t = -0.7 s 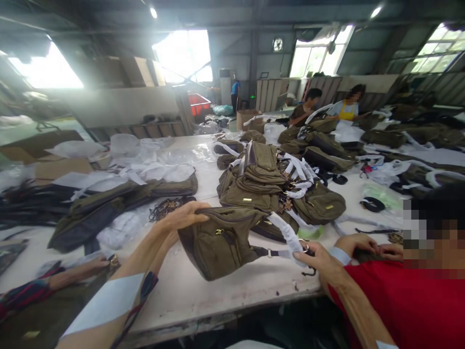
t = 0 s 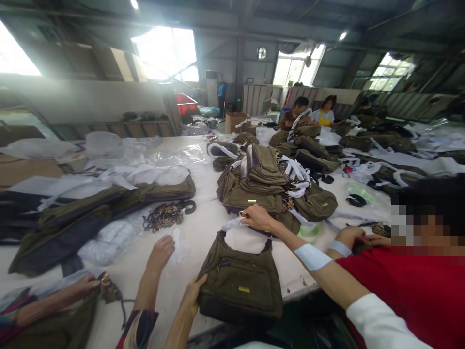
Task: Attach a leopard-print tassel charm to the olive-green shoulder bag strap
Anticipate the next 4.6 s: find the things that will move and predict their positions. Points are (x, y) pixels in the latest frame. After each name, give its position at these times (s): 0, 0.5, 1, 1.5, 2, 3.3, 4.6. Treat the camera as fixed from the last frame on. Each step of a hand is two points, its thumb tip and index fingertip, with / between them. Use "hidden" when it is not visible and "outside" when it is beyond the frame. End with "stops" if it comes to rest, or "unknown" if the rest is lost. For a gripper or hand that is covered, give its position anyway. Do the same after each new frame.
olive-green shoulder bag: (240, 284) (238, 294) (236, 295) (225, 300) (227, 303) (229, 295) (229, 295)
leopard-print tassel charm: (243, 215) (243, 204) (272, 264) (261, 262) (272, 259) (234, 261) (245, 251)
left hand: (177, 235)/(178, 235) (140, 263)/(140, 272) (139, 268)/(142, 269) (216, 278)/(210, 266) (251, 271)/(249, 263) (231, 256)/(231, 254) (246, 243)/(244, 240)
right hand: (245, 220)/(249, 221) (251, 207)/(250, 211) (262, 263)/(267, 268) (254, 261)/(256, 263) (268, 250)/(264, 256) (238, 261)/(238, 264) (247, 238)/(247, 240)

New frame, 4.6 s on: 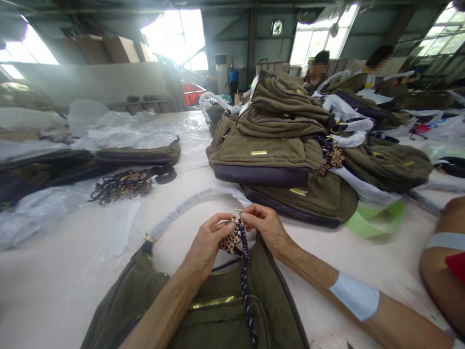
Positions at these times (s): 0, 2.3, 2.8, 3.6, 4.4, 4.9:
leopard-print tassel charm: (236, 240) (237, 269) (230, 256) (230, 251) stops
left hand: (238, 223)/(237, 219) (243, 247)/(245, 233) (234, 241)/(235, 229) (231, 236)/(231, 224) (228, 232)/(231, 225) (224, 229)/(227, 223)
right hand: (242, 215)/(242, 219) outside (230, 225)/(234, 221) (232, 219)/(234, 220) (232, 223)/(233, 226) (232, 227)/(231, 228)

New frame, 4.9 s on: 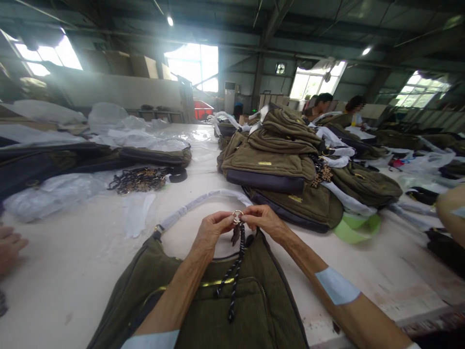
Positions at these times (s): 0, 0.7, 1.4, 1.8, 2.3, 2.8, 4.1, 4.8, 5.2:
leopard-print tassel charm: (238, 236) (237, 234) (237, 230) (241, 234) (246, 239) (246, 240) (244, 240) (244, 240) (248, 241)
left hand: (236, 217)/(237, 216) (240, 220)/(243, 217) (238, 214)/(240, 211) (243, 218)/(244, 214) (250, 226)/(251, 221) (249, 227)/(249, 220) (249, 226)/(248, 224) (247, 226)/(248, 226) (251, 229)/(254, 225)
right hand: (242, 217)/(240, 220) (244, 213)/(242, 216) (248, 222)/(246, 217) (246, 216)/(246, 221) (252, 220)/(250, 219) (253, 223)/(250, 219) (252, 218)/(257, 224) (248, 226)/(247, 217) (253, 226)/(249, 217)

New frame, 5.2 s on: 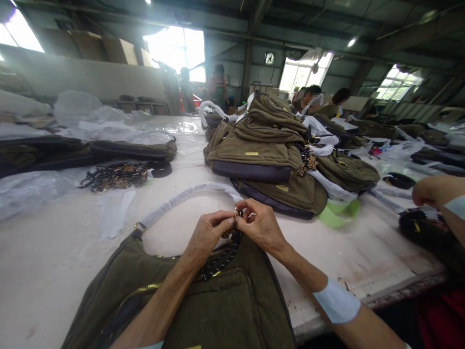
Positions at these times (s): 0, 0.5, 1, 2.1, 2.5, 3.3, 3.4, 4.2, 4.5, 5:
olive-green shoulder bag: (184, 301) (184, 301) (184, 301) (200, 262) (202, 268) (193, 291) (193, 293) (192, 292) (190, 295) (188, 297)
leopard-print tassel charm: (233, 233) (232, 232) (240, 229) (296, 229) (291, 229) (280, 217) (283, 223) (258, 218) (256, 214) (255, 212)
left hand: (236, 220)/(240, 216) (236, 218)/(239, 213) (245, 213)/(247, 210) (249, 209)/(246, 210) (239, 185)/(238, 194) (247, 197)/(246, 193) (251, 205)/(249, 195) (253, 196)/(253, 189) (253, 195)/(250, 192) (252, 195)/(245, 197)
right hand: (239, 217)/(235, 208) (241, 216)/(235, 206) (248, 214)/(241, 203) (310, 218)/(297, 211) (305, 219)/(292, 209) (289, 203)/(276, 196) (292, 209)/(277, 203) (260, 207)/(252, 199) (259, 206)/(248, 189) (257, 200)/(245, 186)

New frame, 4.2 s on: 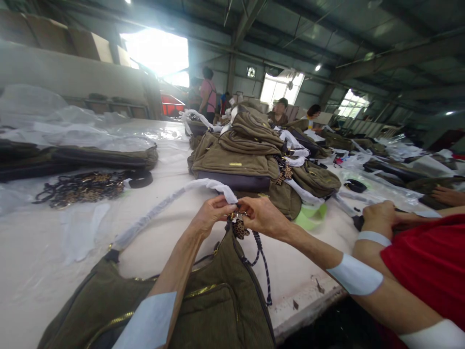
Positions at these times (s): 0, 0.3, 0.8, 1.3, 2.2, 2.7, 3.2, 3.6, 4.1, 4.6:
olive-green shoulder bag: (177, 310) (174, 314) (171, 318) (171, 319) (174, 317) (175, 317) (171, 320) (171, 319) stops
leopard-print tassel charm: (242, 227) (240, 224) (239, 221) (240, 224) (240, 223) (237, 221) (232, 219) (231, 220) (240, 225) (247, 235)
left hand: (237, 206)/(237, 199) (237, 205)/(235, 202) (236, 206)/(229, 207) (239, 208)/(236, 202) (239, 213)/(232, 206) (232, 208)/(232, 213) (230, 209)/(228, 213) unknown
right hand: (244, 217)/(236, 209) (242, 216)/(232, 200) (240, 210)/(229, 197) (243, 212)/(234, 196) (242, 219)/(235, 214) (242, 216)/(236, 215) (232, 213)/(225, 211) (230, 214)/(223, 214) (237, 220)/(232, 215) (241, 226)/(239, 219)

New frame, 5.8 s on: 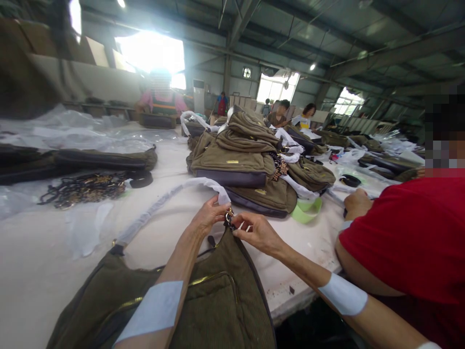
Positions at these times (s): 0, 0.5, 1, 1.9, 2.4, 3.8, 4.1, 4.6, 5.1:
olive-green shoulder bag: (177, 305) (178, 302) (178, 299) (181, 294) (181, 292) (181, 292) (182, 292) (181, 294) (179, 296)
leopard-print tassel charm: (235, 223) (235, 218) (238, 212) (236, 214) (240, 208) (237, 215) (238, 217) stops
right hand: (235, 232)/(233, 224) (233, 227)/(230, 211) (234, 209)/(234, 213) (234, 216)/(230, 208) (239, 206)/(232, 204) (238, 216)/(232, 210) stops

